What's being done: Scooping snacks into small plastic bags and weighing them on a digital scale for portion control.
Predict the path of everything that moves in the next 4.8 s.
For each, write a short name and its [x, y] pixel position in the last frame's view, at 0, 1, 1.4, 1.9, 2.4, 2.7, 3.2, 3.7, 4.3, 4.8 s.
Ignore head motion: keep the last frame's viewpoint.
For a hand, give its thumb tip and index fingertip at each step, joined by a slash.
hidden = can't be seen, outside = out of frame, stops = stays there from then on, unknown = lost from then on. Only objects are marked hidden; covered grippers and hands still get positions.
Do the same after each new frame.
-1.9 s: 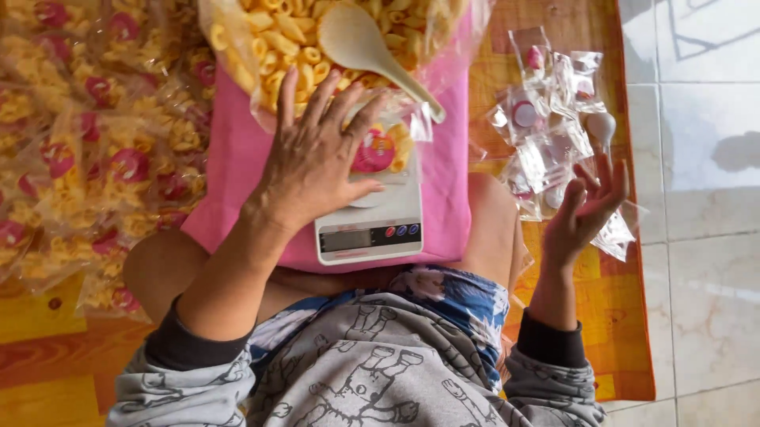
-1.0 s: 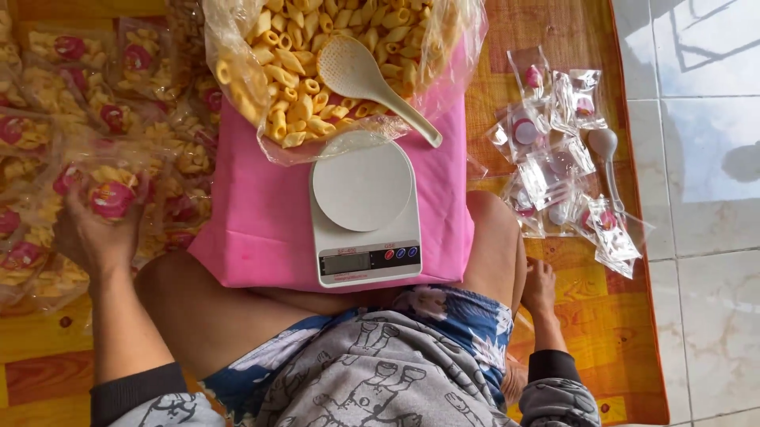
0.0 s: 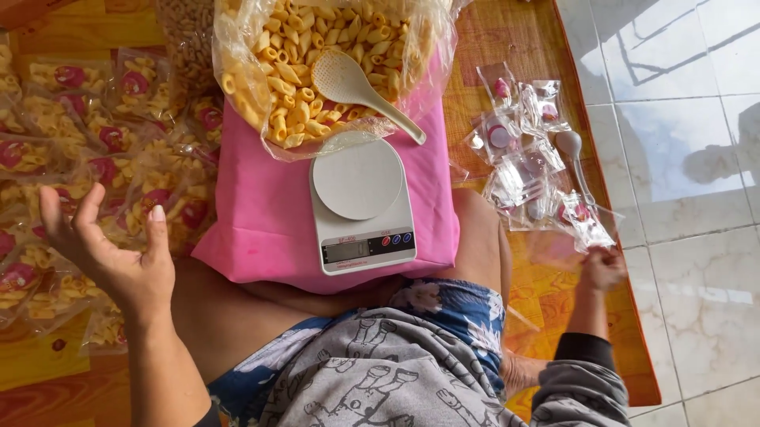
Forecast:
clear zip pouch with pink sticker: [560, 248] [353, 280] [373, 289] [348, 296] [341, 291] [340, 286] [250, 230] [253, 181] [233, 195] [218, 158]
white plastic rice paddle: [359, 90] [359, 90] [359, 90] [359, 90] [359, 90] [359, 90] [359, 90] [345, 72] [316, 108] [400, 96]
left hand: [155, 207]/[108, 190] [410, 327]/[371, 208] [414, 313]/[393, 227] [384, 326]/[371, 236] [352, 308]/[363, 248] [351, 307]/[357, 255] [289, 240]/[283, 185] [276, 194]/[267, 146] [259, 214]/[244, 161] [278, 227]/[273, 100]
right hand: [594, 247]/[591, 249] [411, 269]/[441, 221] [397, 288]/[388, 291] [377, 313]/[378, 302] [371, 310]/[335, 300] [370, 320]/[348, 307] [408, 123]/[404, 101] [415, 94]/[407, 83] [375, 104]/[385, 106] [448, 90]/[445, 87]

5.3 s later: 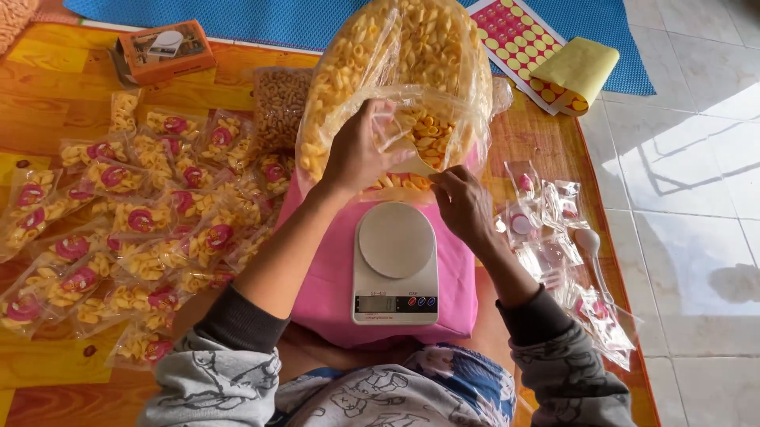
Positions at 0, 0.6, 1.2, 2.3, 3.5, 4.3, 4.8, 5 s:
clear zip pouch with pink sticker: [387, 140] [382, 148] [387, 143] [353, 149] [392, 124] [389, 124] [386, 126] [371, 124]
white plastic rice paddle: [420, 167] [455, 140] [437, 137] [411, 164] [464, 119] [454, 121] [433, 120] [458, 96]
left hand: [410, 153]/[391, 107] [390, 165]/[385, 111] [394, 162]/[380, 104] [370, 161]/[351, 111] [413, 152]/[383, 89] [417, 145]/[380, 85] [419, 137]/[382, 85] [405, 124]/[368, 87]
right hand: [432, 185]/[431, 179] [496, 165]/[488, 158] [476, 147]/[471, 149] [431, 178]/[431, 173] [493, 133]/[488, 135] [478, 125]/[475, 136] [461, 121]/[463, 125] [485, 104]/[488, 116]

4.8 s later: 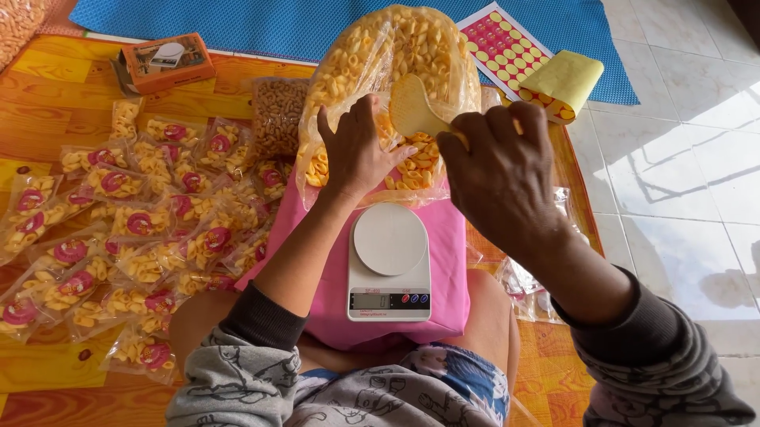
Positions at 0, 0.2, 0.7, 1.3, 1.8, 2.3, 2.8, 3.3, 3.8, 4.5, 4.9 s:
clear zip pouch with pink sticker: [382, 136] [368, 135] [338, 149] [361, 131] [377, 134] [388, 138] [388, 134] [380, 131] [342, 136] [372, 131] [378, 135]
white plastic rice paddle: [423, 113] [447, 94] [383, 189] [423, 154] [451, 115] [439, 119] [439, 113] [446, 102] [382, 187] [433, 142] [436, 121]
left hand: [413, 147]/[378, 98] [400, 134]/[365, 100] [362, 147]/[338, 121] [409, 154]/[362, 89] [398, 149]/[377, 105] [410, 158]/[380, 105] [413, 154]/[381, 102] [398, 147]/[374, 106] [368, 130]/[339, 99] [388, 151]/[365, 103] [388, 156]/[368, 103]
right hand: [452, 125]/[453, 129] [474, 111]/[477, 122] [410, 190]/[412, 187] [458, 175]/[459, 171] [497, 143]/[503, 136] [480, 142]/[474, 145] [470, 139]/[467, 143] [489, 129]/[482, 134] [413, 188]/[413, 187] [464, 163]/[466, 163] [475, 141]/[477, 139]

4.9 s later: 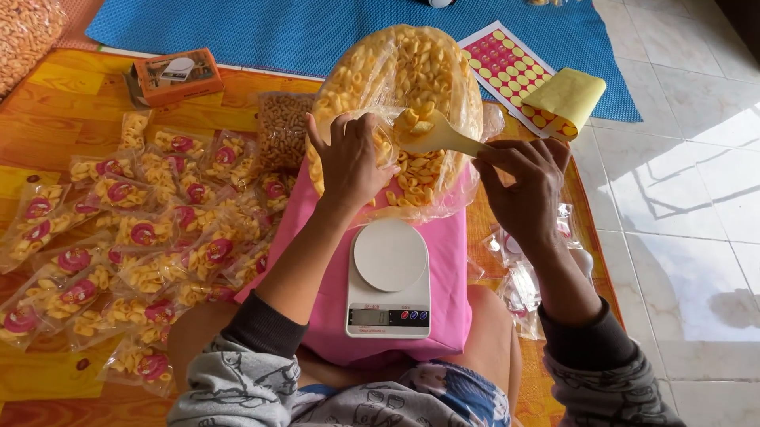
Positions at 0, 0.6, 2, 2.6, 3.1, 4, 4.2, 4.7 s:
clear zip pouch with pink sticker: [381, 147] [380, 146] [402, 142] [398, 166] [389, 185] [383, 169] [383, 167] [352, 173]
white plastic rice paddle: [437, 135] [424, 137] [417, 186] [417, 186] [417, 186] [417, 186] [417, 186] [405, 171]
left hand: [391, 167]/[371, 116] [391, 157]/[370, 123] [429, 170]/[404, 117] [428, 182]/[423, 143] [419, 186]/[422, 160] [394, 188]/[396, 169] [394, 189]/[398, 168] [365, 181]/[362, 151]
right hand: [476, 155]/[477, 152] [451, 147]/[454, 153] [424, 155]/[421, 121] [410, 175]/[411, 155] [400, 194]/[401, 174] [405, 169]/[415, 156] [403, 173]/[418, 161] [416, 185]/[426, 164]

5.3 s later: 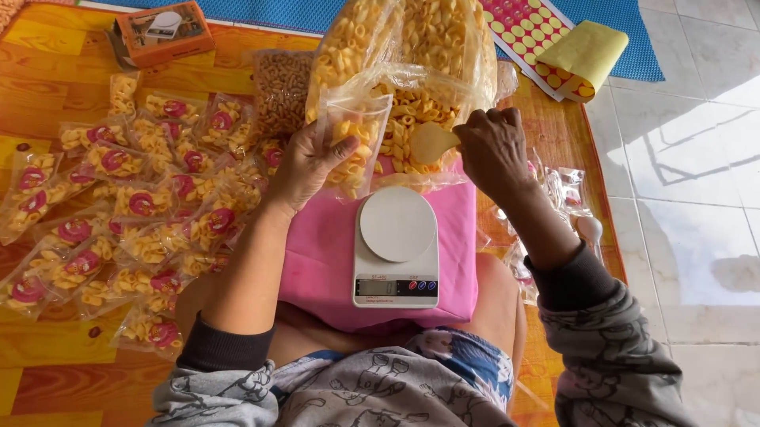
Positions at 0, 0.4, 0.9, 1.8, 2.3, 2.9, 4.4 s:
clear zip pouch with pink sticker: [353, 145] [345, 153] [375, 152] [385, 170] [399, 249] [407, 265] [419, 278]
white plastic rice paddle: [439, 141] [399, 147] [456, 90] [434, 122] [407, 152] stops
left hand: [356, 145]/[358, 122] [365, 149]/[358, 121] [393, 172]/[391, 144] [402, 196]/[400, 167] [412, 271]/[408, 261] [409, 249]/[409, 246] [414, 261]/[422, 259]
right hand: [461, 144]/[457, 135] [427, 159]/[427, 145] [490, 116]/[493, 91] [463, 147]/[462, 129] [462, 241]/[450, 208] [452, 242]/[450, 243] [456, 268]/[457, 267]

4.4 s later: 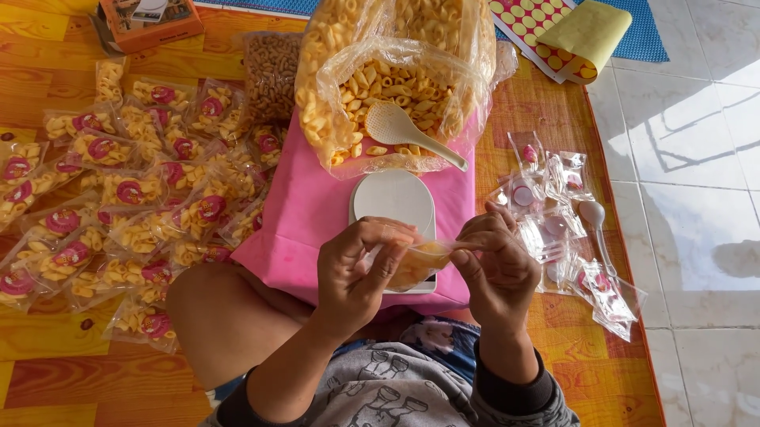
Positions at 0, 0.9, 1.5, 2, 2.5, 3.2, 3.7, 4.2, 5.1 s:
clear zip pouch with pink sticker: [413, 261] [433, 288] [411, 212] [400, 210] [394, 206] [394, 206] [394, 206] [390, 198] [172, 201]
left hand: [406, 245]/[414, 242] [387, 252]/[412, 218] [386, 214]/[361, 175] [365, 198]/[359, 178] [305, 211]/[295, 189] [255, 211]/[256, 189] [316, 207]/[300, 183] [350, 211]/[333, 185] [163, 233]/[143, 230]
right hand: [449, 251]/[450, 250] [489, 288]/[480, 279] [460, 221]/[469, 193] [435, 216]/[449, 189] [499, 228]/[525, 206] [500, 248]/[517, 230] [488, 239]/[498, 214] [501, 218]/[511, 207] [522, 247]/[522, 247]

